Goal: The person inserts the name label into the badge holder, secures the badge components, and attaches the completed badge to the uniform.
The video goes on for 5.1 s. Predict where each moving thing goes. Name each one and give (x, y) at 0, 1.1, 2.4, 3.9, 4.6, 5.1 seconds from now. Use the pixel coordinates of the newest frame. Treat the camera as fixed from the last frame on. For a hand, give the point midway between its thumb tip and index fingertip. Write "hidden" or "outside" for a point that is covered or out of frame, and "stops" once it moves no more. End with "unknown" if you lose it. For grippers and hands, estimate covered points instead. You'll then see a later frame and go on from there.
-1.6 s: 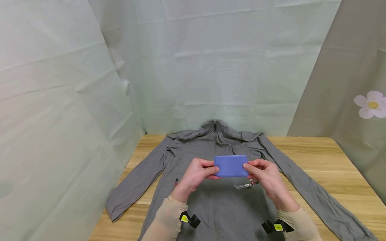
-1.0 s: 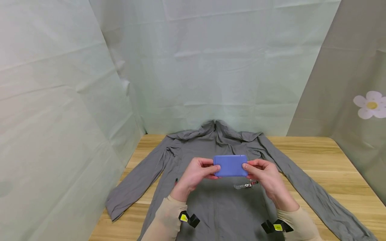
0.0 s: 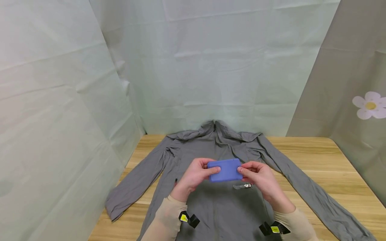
blue badge holder: (225, 170) (221, 165) (217, 168) (219, 166) (220, 168) (221, 169)
metal badge clip with clear strap: (245, 186) (244, 186) (245, 183) (245, 162) stops
left hand: (214, 167) (209, 162) (206, 165) (208, 163) stops
right hand: (233, 170) (240, 183) (242, 184) (242, 159) stops

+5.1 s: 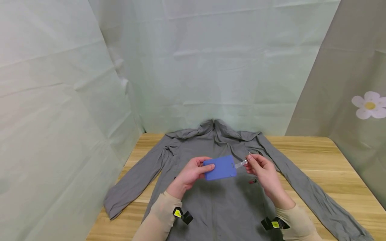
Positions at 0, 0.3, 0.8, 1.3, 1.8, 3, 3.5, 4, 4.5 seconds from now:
blue badge holder: (220, 168) (221, 168) (221, 169) (222, 170) (223, 171) (226, 181) (222, 183) stops
metal badge clip with clear strap: (243, 163) (243, 163) (242, 163) (241, 164) (240, 167) (234, 168) stops
left hand: (208, 165) (209, 165) (210, 166) (210, 166) (212, 168) (220, 170) (222, 174) stops
right hand: (241, 159) (241, 159) (239, 160) (237, 161) (236, 163) (232, 162) stops

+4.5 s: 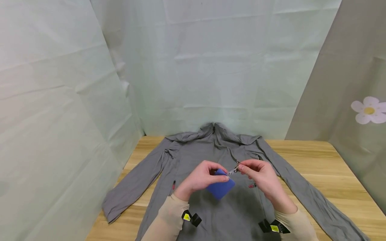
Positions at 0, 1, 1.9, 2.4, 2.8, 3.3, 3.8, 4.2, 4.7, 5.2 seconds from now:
left hand: (222, 177) (222, 176) (222, 175) (221, 175) (221, 173) (221, 173) (221, 172) (220, 166) (224, 175) (220, 179)

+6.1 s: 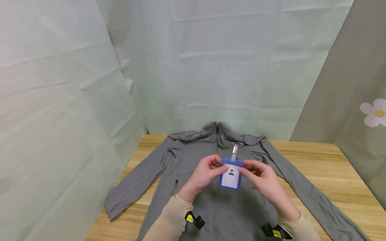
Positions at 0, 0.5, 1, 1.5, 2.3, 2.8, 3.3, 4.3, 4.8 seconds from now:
blue badge holder: (232, 175) (232, 175) (229, 187) (228, 187) (226, 184) (225, 188) (227, 195) (220, 195) (219, 194)
metal badge clip with clear strap: (235, 151) (236, 151) (225, 163) (222, 164) (224, 166) (226, 169) (228, 172) (224, 172) (223, 172)
left hand: (219, 168) (221, 169) (214, 155) (214, 157) (216, 160) (219, 164) (221, 166) (217, 164) (215, 164)
right hand: (234, 167) (234, 167) (227, 178) (227, 178) (228, 163) (227, 164) (227, 165) (225, 167) (224, 167)

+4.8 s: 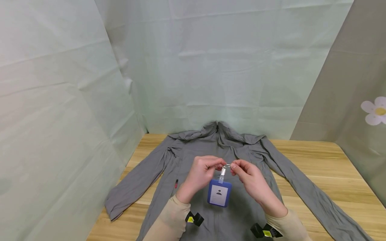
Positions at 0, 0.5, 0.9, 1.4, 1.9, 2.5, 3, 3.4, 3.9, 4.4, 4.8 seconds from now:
blue badge holder: (219, 193) (219, 192) (219, 191) (220, 190) (219, 187) (231, 177) (231, 172) (230, 173) (230, 172) (231, 176) (232, 178)
metal badge clip with clear strap: (223, 171) (223, 171) (223, 171) (223, 170) (224, 168) (229, 159) (229, 152) (231, 152) (232, 152) (234, 156) (235, 159)
left hand: (215, 164) (215, 163) (215, 163) (215, 164) (218, 160) (221, 152) (222, 145) (224, 145) (224, 146) (227, 150) (227, 153)
right hand: (225, 166) (225, 166) (224, 166) (224, 166) (225, 163) (228, 153) (236, 145) (233, 149) (232, 155) (236, 148) (234, 150)

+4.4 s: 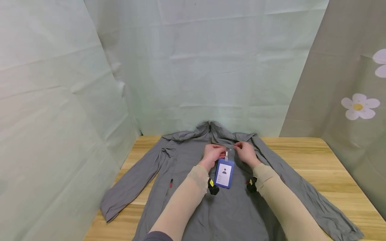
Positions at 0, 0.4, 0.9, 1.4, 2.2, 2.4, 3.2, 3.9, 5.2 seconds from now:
right hand: (229, 147) (227, 149) (227, 149) (227, 150) (224, 152) (224, 152) (224, 153) (222, 154) (225, 155)

